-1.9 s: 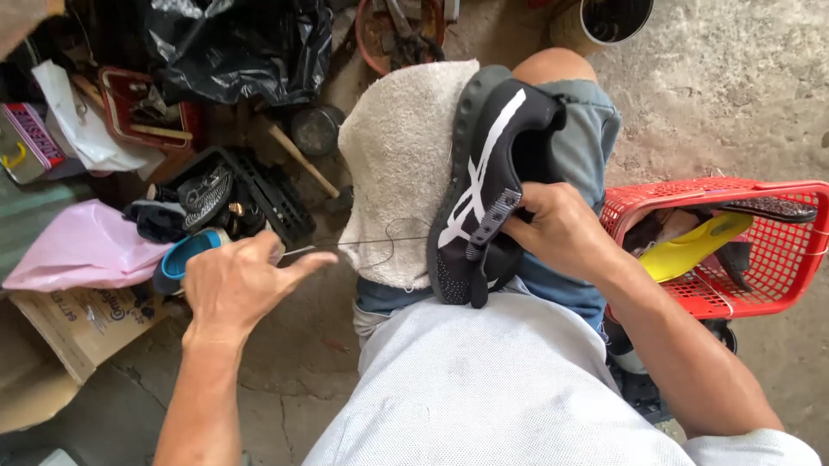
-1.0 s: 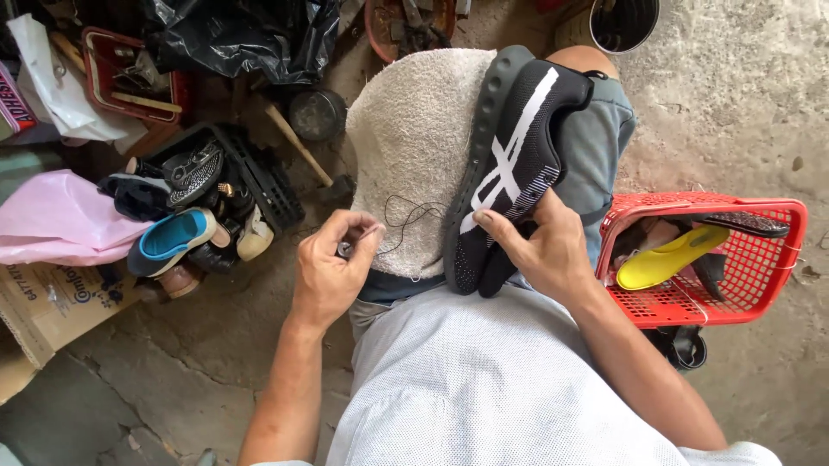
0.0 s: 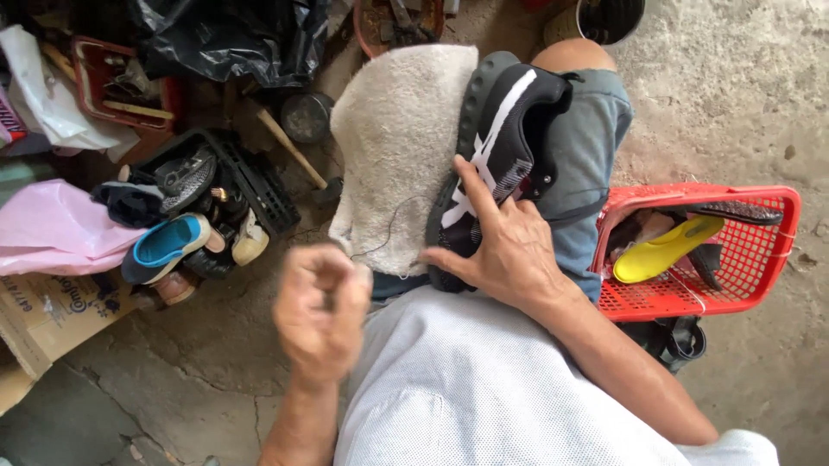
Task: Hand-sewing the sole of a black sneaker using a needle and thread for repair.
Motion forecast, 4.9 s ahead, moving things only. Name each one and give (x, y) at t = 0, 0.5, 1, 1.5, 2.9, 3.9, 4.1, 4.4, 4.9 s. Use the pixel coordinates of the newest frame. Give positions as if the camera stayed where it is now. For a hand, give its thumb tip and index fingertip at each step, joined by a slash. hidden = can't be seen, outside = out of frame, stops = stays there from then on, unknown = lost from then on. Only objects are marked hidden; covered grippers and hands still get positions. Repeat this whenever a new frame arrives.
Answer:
sewing awl needle: (329, 298) (342, 258) (419, 260) (404, 256) (157, 376) (315, 343) (385, 328) (415, 323) (297, 243)
black thread: (395, 228) (394, 222) (413, 210) (409, 210) (373, 255) (416, 263) (412, 256) (405, 246) (395, 228)
left hand: (358, 272)/(351, 277) (342, 241)/(358, 217) (401, 230)/(429, 234) (383, 239)/(416, 230) (163, 368)/(163, 382) (402, 279)/(405, 272) (410, 289)/(421, 275) (418, 290)/(436, 277) (307, 247)/(290, 213)
right hand: (424, 256)/(462, 157) (519, 230)/(530, 205) (635, 165)/(644, 171) (505, 208)/(511, 218) (585, 166)/(592, 169) (534, 183)/(569, 192) (535, 177)/(576, 184) (551, 145)/(583, 154) (547, 195)/(552, 157)

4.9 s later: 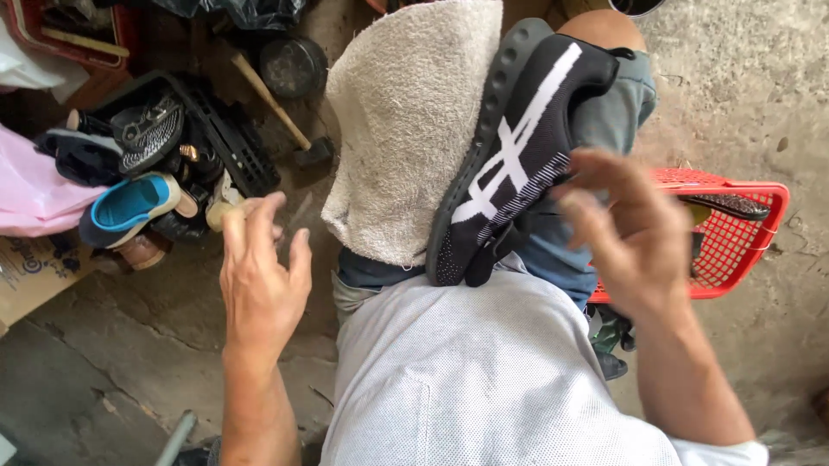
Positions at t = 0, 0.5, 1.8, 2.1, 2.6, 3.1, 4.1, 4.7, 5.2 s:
sewing awl needle: (288, 230) (414, 255) (418, 228) stops
black thread: (397, 220) (386, 200) (386, 200) (386, 200) (386, 200) (386, 200) (401, 207) (429, 221) (393, 209)
left hand: (299, 235)/(280, 197) (377, 278)/(412, 249) (378, 253)/(419, 222) (383, 247)/(425, 224) (390, 245)/(430, 221) (399, 236)/(402, 227) (394, 234)/(406, 220) (399, 230)/(406, 221) (394, 226)/(394, 231)
right hand: (568, 200)/(577, 157) (469, 256)/(472, 238) (447, 242)/(458, 219) (444, 240)/(456, 218) (443, 238)/(454, 219) (528, 233)/(531, 209) (562, 220)/(586, 198) (793, 218)/(773, 226) (780, 138)/(791, 127)

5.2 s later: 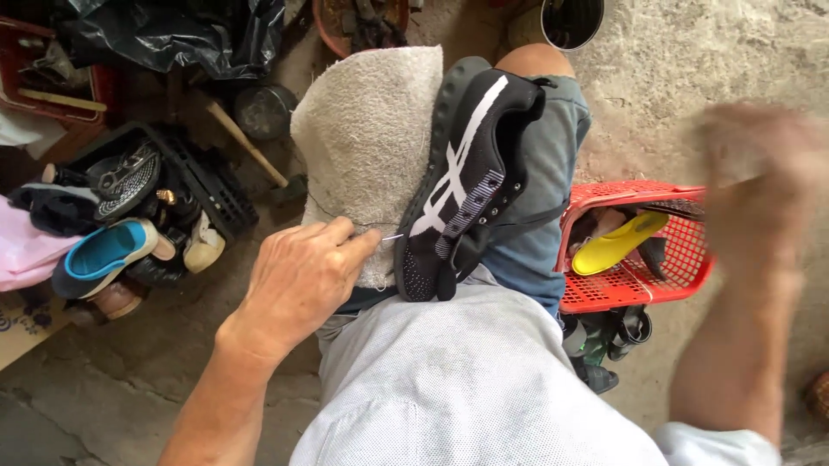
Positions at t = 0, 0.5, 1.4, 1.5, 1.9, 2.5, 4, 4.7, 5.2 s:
sewing awl needle: (386, 238) (388, 238) (394, 235) (398, 235) (405, 235) (402, 235) (409, 267) (354, 278) (308, 287)
black thread: (363, 223) (367, 227) (369, 224) (370, 224) (359, 218) (341, 209) (346, 212) (359, 220) (359, 222)
left hand: (365, 239)/(366, 244) (351, 245)/(375, 239) (368, 245)/(390, 236) (369, 246)/(394, 236) (376, 252)/(405, 233) (380, 241)/(387, 242) (396, 242)/(396, 236) (350, 298)/(312, 341) (320, 254)/(311, 241)
right hand: (699, 135)/(704, 124) (554, 239)/(536, 233) (434, 217)/(427, 195) (435, 220)/(428, 199) (442, 232)/(432, 216) (476, 227)/(478, 221) (435, 264)/(449, 211) (447, 256)/(448, 214) (504, 207)/(508, 203)

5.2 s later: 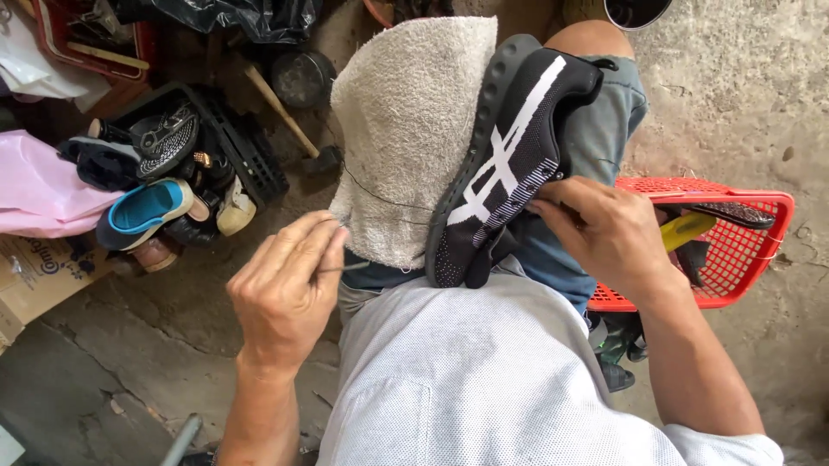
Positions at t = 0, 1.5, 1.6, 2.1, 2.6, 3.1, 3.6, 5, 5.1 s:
sewing awl needle: (334, 269) (361, 245) (383, 266) (371, 317) (398, 263) (386, 249) hidden (407, 272) (419, 267)
black thread: (389, 207) (405, 206) (396, 204) (412, 261) (392, 239) (402, 244) (380, 228) (369, 210) (357, 213)
left hand: (348, 238)/(340, 224) (396, 221)/(401, 216) (388, 234)/(400, 237) (393, 303)/(407, 276) (400, 247)/(377, 272) (432, 244)/(432, 238) (171, 283)/(165, 294) (412, 251)/(419, 213) (422, 243)/(431, 213)
right hand: (540, 203)/(545, 198) (521, 214)/(520, 217) (519, 216)/(522, 221) (513, 211)/(534, 223) (511, 213)/(528, 223) (514, 215)/(530, 226) (592, 175)/(614, 209) (518, 213)/(533, 221) (516, 213)/(538, 224)

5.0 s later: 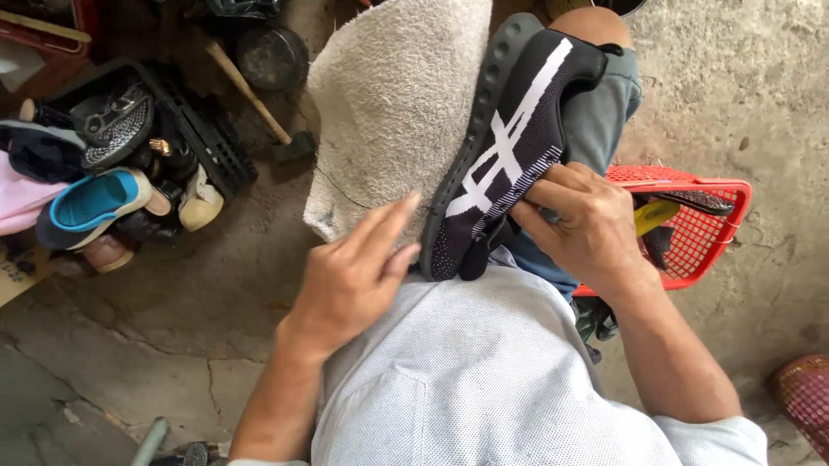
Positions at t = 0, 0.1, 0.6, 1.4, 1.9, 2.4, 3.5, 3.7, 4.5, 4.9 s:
black sneaker with white stripes: (508, 145) (512, 143) (509, 141) (511, 138) (517, 155) (544, 208) (531, 178) (528, 175) (518, 171) (516, 166)
sewing awl needle: (404, 267) (415, 261) (416, 261) (426, 266) (394, 285) (403, 305) (406, 248) (400, 246) (400, 232) (420, 224)
black thread: (356, 201) (343, 204) (348, 213) (355, 215) (331, 210) stops
left hand: (408, 244)/(416, 204) (417, 236)/(426, 203) (423, 234)/(429, 216) (421, 229)/(428, 220) (432, 272)/(420, 233) (435, 292)/(431, 257) (373, 278)/(409, 246) (370, 275)/(405, 243) (373, 262)/(405, 226) (378, 243)/(415, 223)
right hand: (513, 202)/(528, 211) (510, 202)/(532, 214) (507, 197)/(543, 212) (544, 157)/(552, 164) (506, 247)/(512, 235) (473, 271)/(470, 268) (451, 250)/(456, 228) (445, 246)/(451, 226) (432, 239)/(447, 222) (429, 232)/(447, 228)

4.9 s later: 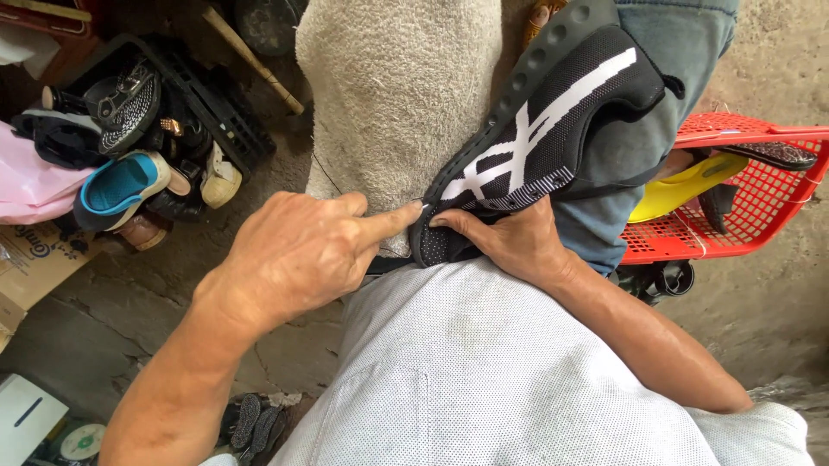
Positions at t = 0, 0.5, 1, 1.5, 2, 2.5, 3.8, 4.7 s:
sewing awl needle: (422, 207) hidden hidden hidden hidden (418, 221) (412, 213) (283, 229)
black thread: (326, 176) (326, 176) hidden hidden hidden (330, 175) (327, 168) (376, 222)
left hand: (376, 230)/(418, 205) (380, 230)/(422, 209) (394, 225)/(424, 206) (386, 232)/(416, 212) (394, 235)/(420, 211) (400, 230)/(413, 222) (412, 222)/(382, 213) (321, 222)/(316, 233)
right hand: (433, 215)/(453, 210) (429, 217)/(462, 214) (437, 228)/(459, 205) (751, 161)/(740, 140) (705, 252)/(677, 248) (501, 180)/(503, 172) (526, 176)/(548, 175) (642, 210)/(628, 217)

